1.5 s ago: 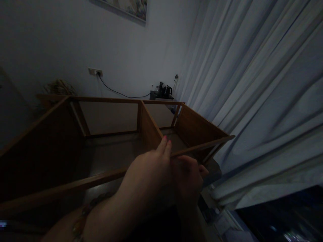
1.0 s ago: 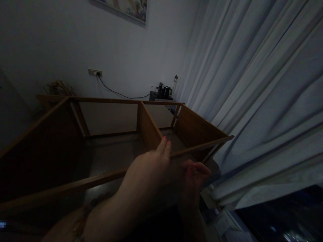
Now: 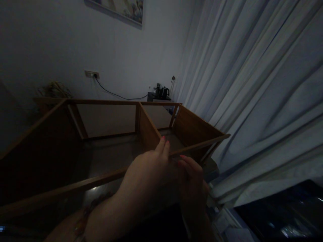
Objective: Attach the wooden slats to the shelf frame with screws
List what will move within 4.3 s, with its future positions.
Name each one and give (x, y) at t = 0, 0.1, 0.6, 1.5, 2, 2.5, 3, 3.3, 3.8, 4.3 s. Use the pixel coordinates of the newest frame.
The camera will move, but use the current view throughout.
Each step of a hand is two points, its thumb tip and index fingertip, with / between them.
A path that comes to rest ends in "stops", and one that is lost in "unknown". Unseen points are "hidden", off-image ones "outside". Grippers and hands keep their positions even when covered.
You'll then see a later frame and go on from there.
left hand: (163, 166)/(167, 143) (163, 166)/(167, 144) (164, 164)/(167, 143) (165, 162)/(169, 143) (167, 165)/(168, 143) (165, 163)/(168, 143) (167, 166)/(168, 143) (169, 166)/(167, 143) (165, 166)/(167, 144) (171, 170)/(168, 143)
right hand: (180, 166)/(180, 158) (180, 167)/(179, 158) (178, 170)/(172, 157) (180, 171)/(176, 167) (186, 182)/(172, 172) (180, 178)/(173, 175) (181, 177)/(180, 172) (181, 176)/(182, 175) (180, 172)/(184, 180) (181, 183)/(178, 175)

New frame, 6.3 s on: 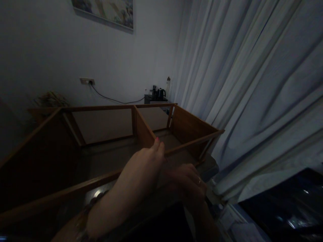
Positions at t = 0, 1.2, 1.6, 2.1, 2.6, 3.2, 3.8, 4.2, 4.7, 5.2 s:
left hand: (158, 161)/(162, 146) (156, 163)/(162, 147) (156, 167)/(161, 146) (154, 162)/(162, 146) (155, 163)/(162, 149) (152, 163)/(162, 147) (154, 163)/(162, 148) (152, 163)/(162, 148) (155, 165)/(162, 149) (152, 161)/(162, 146)
right hand: (170, 181)/(167, 173) (176, 173)/(174, 159) (171, 169)/(160, 187) (174, 179)/(171, 172) (175, 181)/(171, 174) (176, 168)/(172, 162) (176, 174)/(172, 164) (172, 171)/(163, 187) (169, 180)/(169, 169) (171, 179)/(166, 171)

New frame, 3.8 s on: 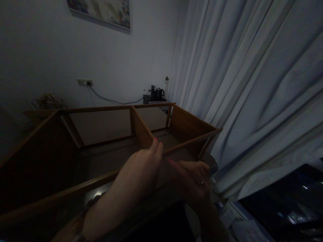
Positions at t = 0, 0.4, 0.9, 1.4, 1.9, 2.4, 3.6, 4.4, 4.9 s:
right hand: (174, 173)/(170, 163) (170, 170)/(162, 186) (167, 179)/(167, 168) (170, 178)/(164, 170) (175, 163)/(162, 170) (173, 171)/(160, 169) (172, 170)/(172, 164) (169, 179)/(164, 175) (177, 166)/(177, 161)

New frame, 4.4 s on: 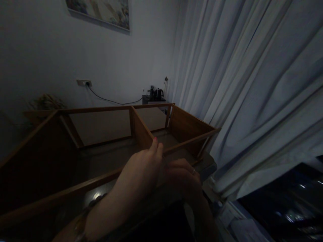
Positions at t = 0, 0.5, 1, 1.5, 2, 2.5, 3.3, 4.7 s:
right hand: (169, 178)/(164, 174) (176, 165)/(176, 160) (175, 170)/(171, 172) (172, 168)/(164, 180) (168, 181)/(165, 167) (171, 172)/(166, 168) (175, 168)/(171, 174) (177, 161)/(171, 160)

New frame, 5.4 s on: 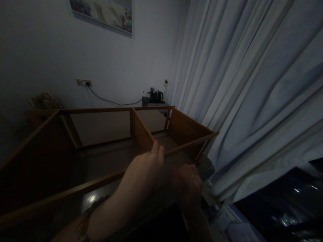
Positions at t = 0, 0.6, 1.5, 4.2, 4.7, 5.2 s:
small metal hex key: (168, 165) (170, 167) (188, 183) hidden hidden hidden
left hand: (155, 163)/(160, 152) (154, 164)/(160, 152) (162, 160)/(163, 151) unknown
right hand: (174, 169)/(173, 183) (176, 174)/(172, 192) (196, 194)/(187, 213) unknown

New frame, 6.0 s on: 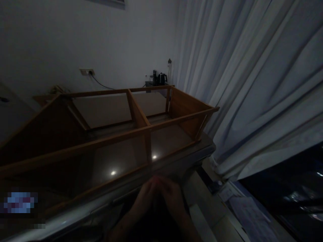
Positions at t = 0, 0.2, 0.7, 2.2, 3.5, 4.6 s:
left hand: (158, 180)/(162, 184) (157, 179)/(160, 185) (152, 174)/(154, 178) (145, 167)/(145, 163) (146, 166)/(146, 163) (144, 171)/(144, 171)
right hand: (158, 182)/(155, 176) (157, 181)/(154, 179) (160, 176)/(158, 174) (153, 167)/(153, 169) (154, 167)/(153, 171) (155, 168)/(153, 173)

